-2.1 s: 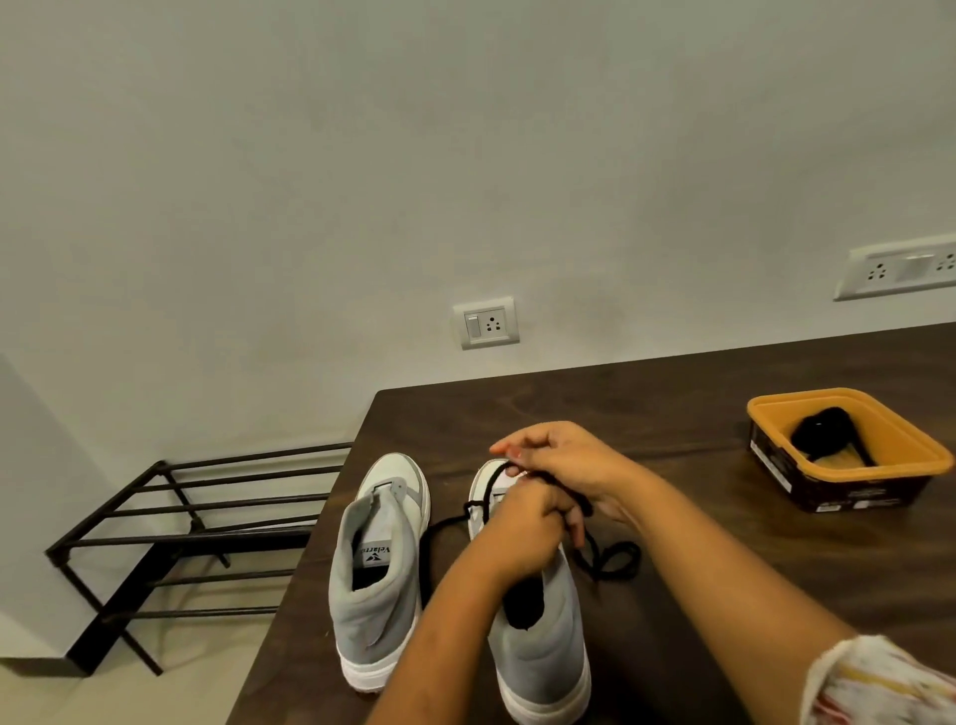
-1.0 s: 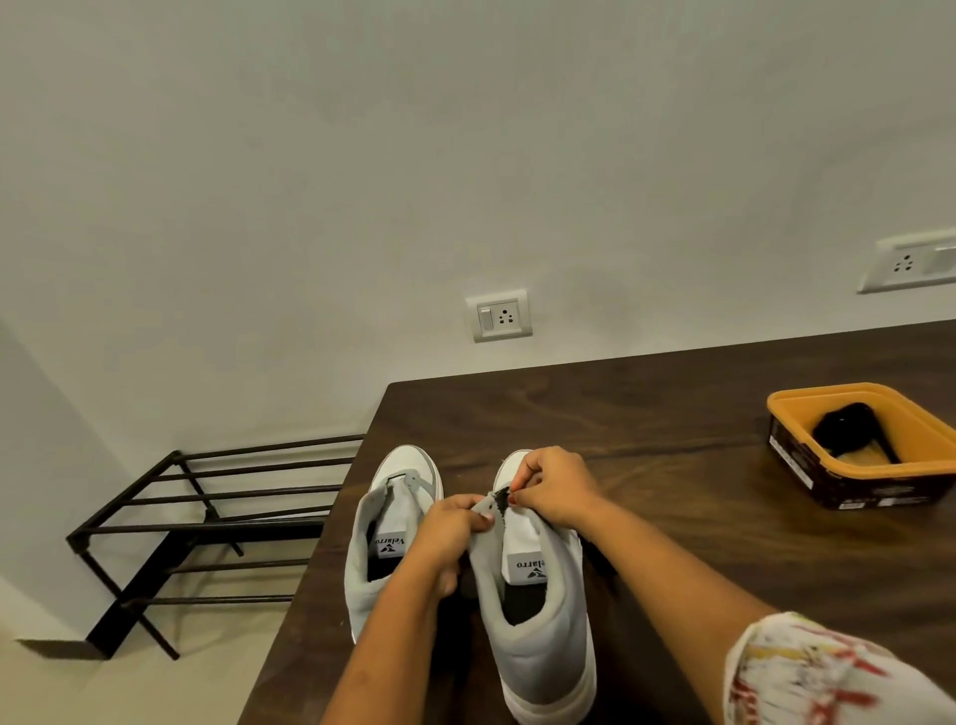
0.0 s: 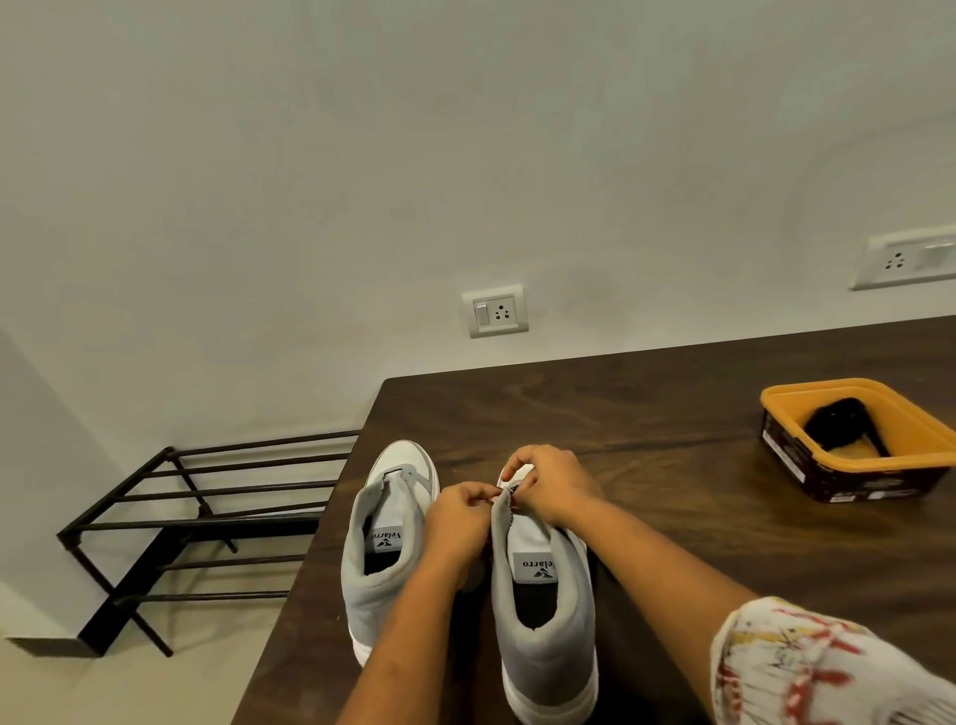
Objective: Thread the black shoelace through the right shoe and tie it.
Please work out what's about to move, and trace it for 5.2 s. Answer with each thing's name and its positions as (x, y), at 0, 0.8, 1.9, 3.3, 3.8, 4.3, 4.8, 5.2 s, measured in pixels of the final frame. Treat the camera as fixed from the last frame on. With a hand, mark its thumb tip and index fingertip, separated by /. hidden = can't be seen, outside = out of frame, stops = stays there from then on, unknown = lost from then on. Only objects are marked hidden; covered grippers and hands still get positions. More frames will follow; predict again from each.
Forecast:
black shoelace: (505, 493) (465, 516) (529, 490) (482, 484) (489, 506) (519, 493) (519, 492) (504, 498)
left hand: (504, 502)/(511, 503) (417, 455)/(435, 458) (510, 486)/(515, 520) (386, 434)/(385, 465) (480, 589)/(473, 595) (508, 502)/(506, 516) (516, 504)/(523, 515) (484, 486)/(496, 492)
right hand: (514, 499)/(505, 488) (520, 505)/(505, 505) (522, 502)/(501, 498) (530, 499)/(512, 499) (551, 487)/(517, 491) stops

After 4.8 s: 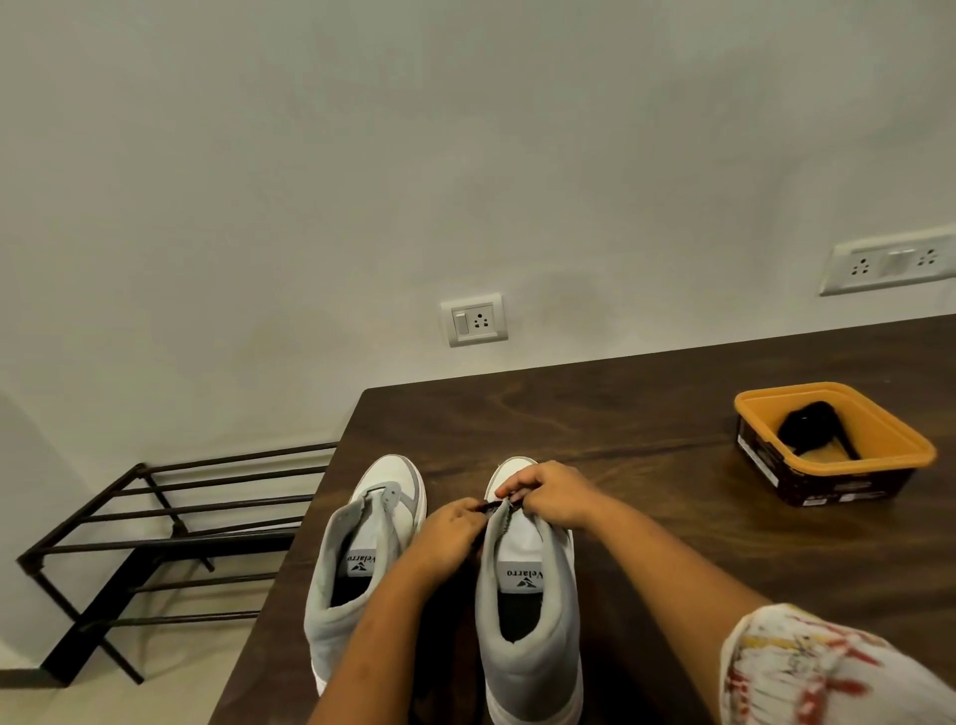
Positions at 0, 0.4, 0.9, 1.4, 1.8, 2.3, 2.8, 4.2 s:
black shoelace: (494, 504) (479, 510) (463, 516) (477, 505) (519, 503) (522, 496) (533, 513) (529, 498)
left hand: (490, 517)/(499, 527) (458, 498)/(470, 505) (427, 451)/(391, 420) (381, 501)/(407, 498) (513, 449)/(524, 434) (510, 484)/(516, 486) (533, 504)/(530, 501) (516, 494)/(517, 496)
right hand: (528, 503)/(495, 498) (529, 499)/(492, 499) (457, 455)/(452, 470) (541, 409)/(544, 422) (509, 454)/(494, 448) (515, 537)/(532, 529) (562, 542)/(528, 529) (562, 530)/(522, 510)

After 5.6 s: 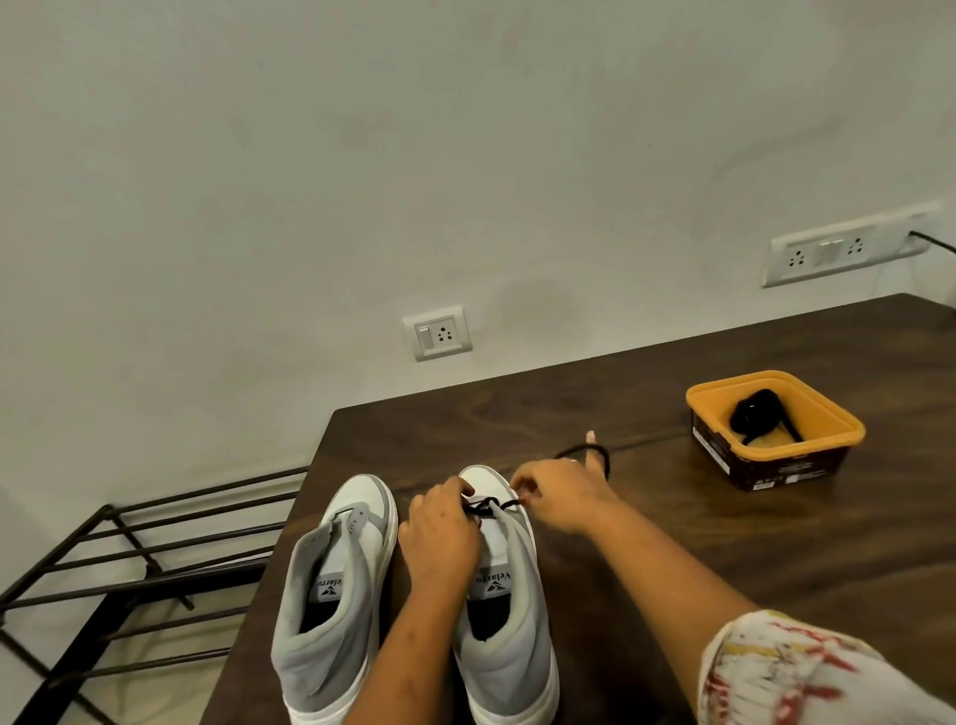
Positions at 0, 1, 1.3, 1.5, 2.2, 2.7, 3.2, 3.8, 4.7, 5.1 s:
black shoelace: (496, 505) (487, 506) (480, 503) (480, 500) (483, 508) (480, 515) (488, 508) (548, 498) (497, 513) (601, 618)
left hand: (468, 506)/(466, 481) (457, 514)/(465, 484) (457, 516)/(433, 464) (456, 512)/(447, 480) (432, 525)/(444, 522) (450, 530)/(453, 532) (456, 512)/(466, 509) (518, 482)/(524, 480) (638, 651)/(611, 621) (555, 553)/(533, 509)
right hand: (520, 484)/(509, 485) (502, 504)/(500, 497) (517, 484)/(513, 496) (529, 474)/(515, 479) (544, 485)/(534, 496) (522, 501)/(522, 514) (527, 488)/(524, 498) (477, 428)/(496, 449) (599, 432)/(576, 419) (575, 420)/(556, 419)

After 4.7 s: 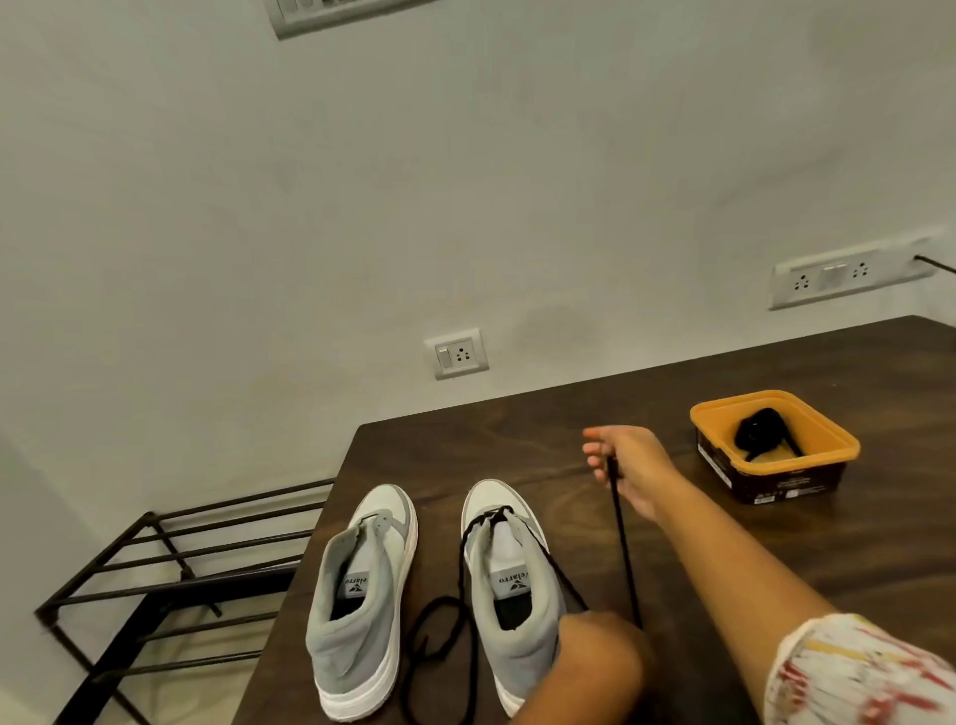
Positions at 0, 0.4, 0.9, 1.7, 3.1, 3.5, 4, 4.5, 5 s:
black shoelace: (508, 519) (602, 616) (548, 607) (485, 532) (475, 548) (502, 529) (465, 530) (501, 526) (478, 565)
grey and white sneaker: (511, 598) (511, 598) (499, 632) (499, 618) (532, 610) (534, 614) (530, 609) (534, 611) (539, 610)
left hand: (636, 647)/(613, 621) (559, 554)/(539, 513) (508, 595)/(514, 595) (468, 550)/(481, 551) (408, 519)/(419, 503) (478, 524)/(479, 541) (327, 484)/(337, 487) (491, 531)/(495, 541) (456, 595)/(462, 609)
right hand: (601, 445)/(581, 433) (579, 434)/(561, 432) (518, 485)/(516, 493) (489, 535)/(484, 542) (494, 538)/(484, 541) (496, 531)/(488, 530) (499, 527)/(493, 529) (509, 535)/(491, 526) (526, 529)/(499, 525)

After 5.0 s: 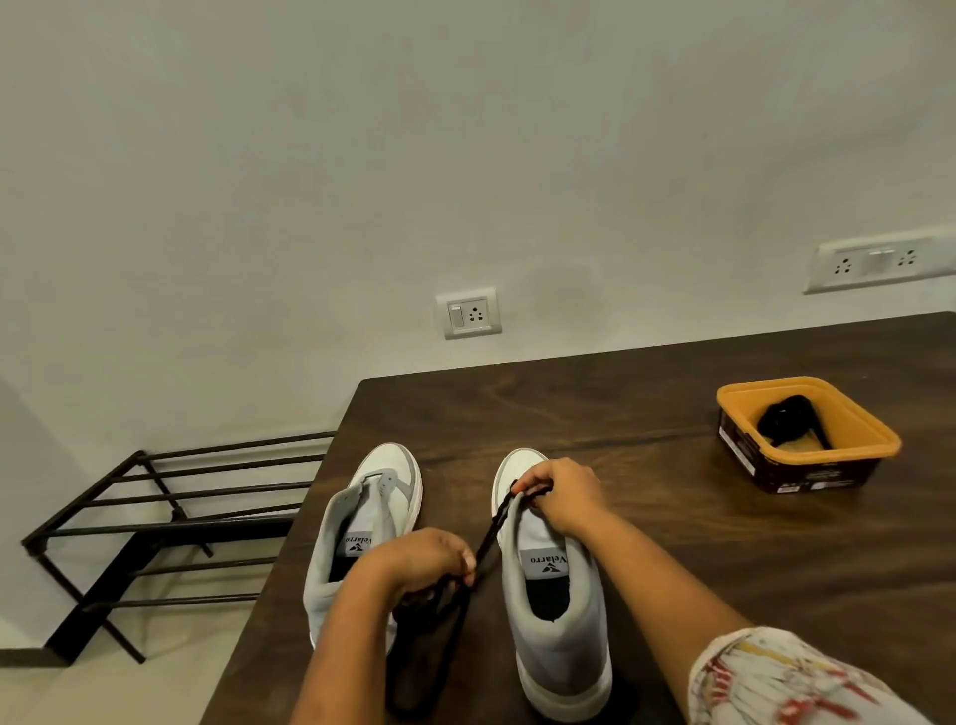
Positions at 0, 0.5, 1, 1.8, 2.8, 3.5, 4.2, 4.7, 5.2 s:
black shoelace: (490, 535) (516, 493) (509, 496) (490, 506) (501, 500) (524, 485) (543, 492) (448, 555) (448, 553)
left hand: (466, 564)/(474, 580) (504, 524)/(502, 503) (469, 466)/(478, 470) (478, 431)/(438, 403) (408, 529)/(388, 491) (503, 464)/(498, 470) (542, 495)/(548, 492) (546, 481)/(550, 486) (544, 479)/(547, 480)
right hand: (541, 502)/(512, 495) (555, 505)/(525, 481) (567, 492)/(515, 481) (500, 450)/(494, 443) (619, 385)/(601, 379) (570, 446)/(556, 447) (569, 507)/(564, 512) (583, 517)/(559, 509) (562, 505)/(553, 507)

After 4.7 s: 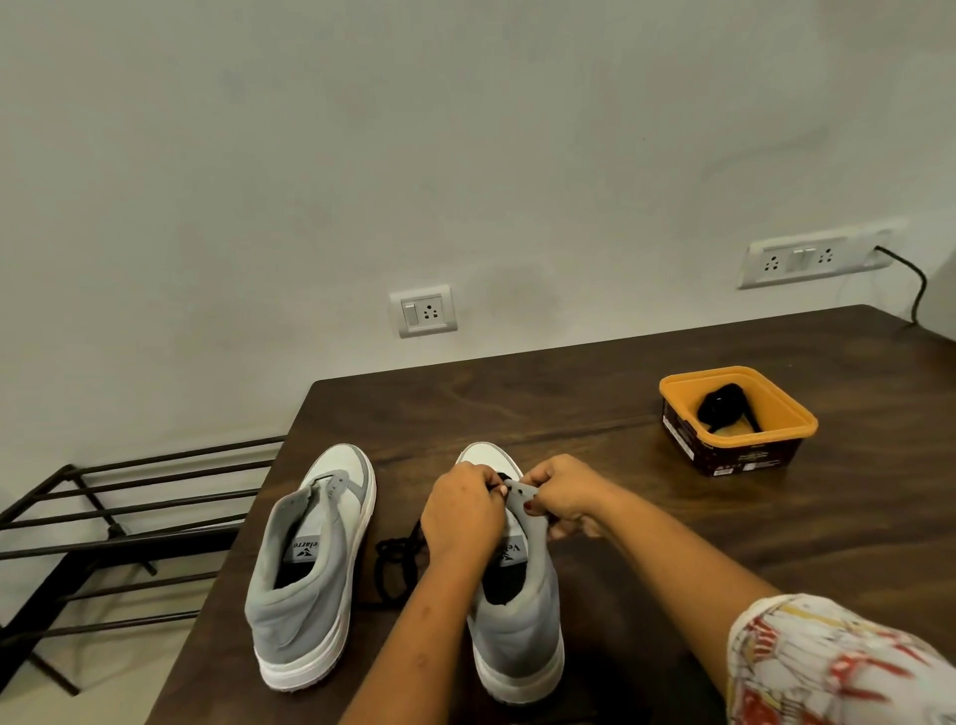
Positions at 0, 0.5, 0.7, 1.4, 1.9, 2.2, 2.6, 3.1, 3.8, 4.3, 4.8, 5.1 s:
black shoelace: (397, 553) (398, 551) (397, 550) (516, 481) (508, 486) (503, 481) (534, 473) (499, 484) (532, 473) (544, 488) (533, 490) (546, 494)
left hand: (495, 474)/(499, 478) (493, 472)/(496, 473) (495, 473)/(498, 474) (493, 479)/(495, 467) (491, 480)/(485, 458) (489, 480)/(486, 464) (480, 478)/(482, 466) (479, 493)/(464, 448) (474, 490)/(464, 465) (480, 476)/(473, 490) (447, 486)/(460, 464) (524, 487)/(510, 520)
right hand: (531, 508)/(509, 501) (510, 496)/(502, 499) (528, 486)/(508, 496) (588, 396)/(572, 388) (546, 460)/(544, 471) (530, 464)/(522, 482) (653, 356)/(646, 358) (511, 483)/(526, 489) (637, 382)/(624, 380) (572, 422)/(569, 446) (557, 412)/(527, 392) (550, 434)/(540, 437)

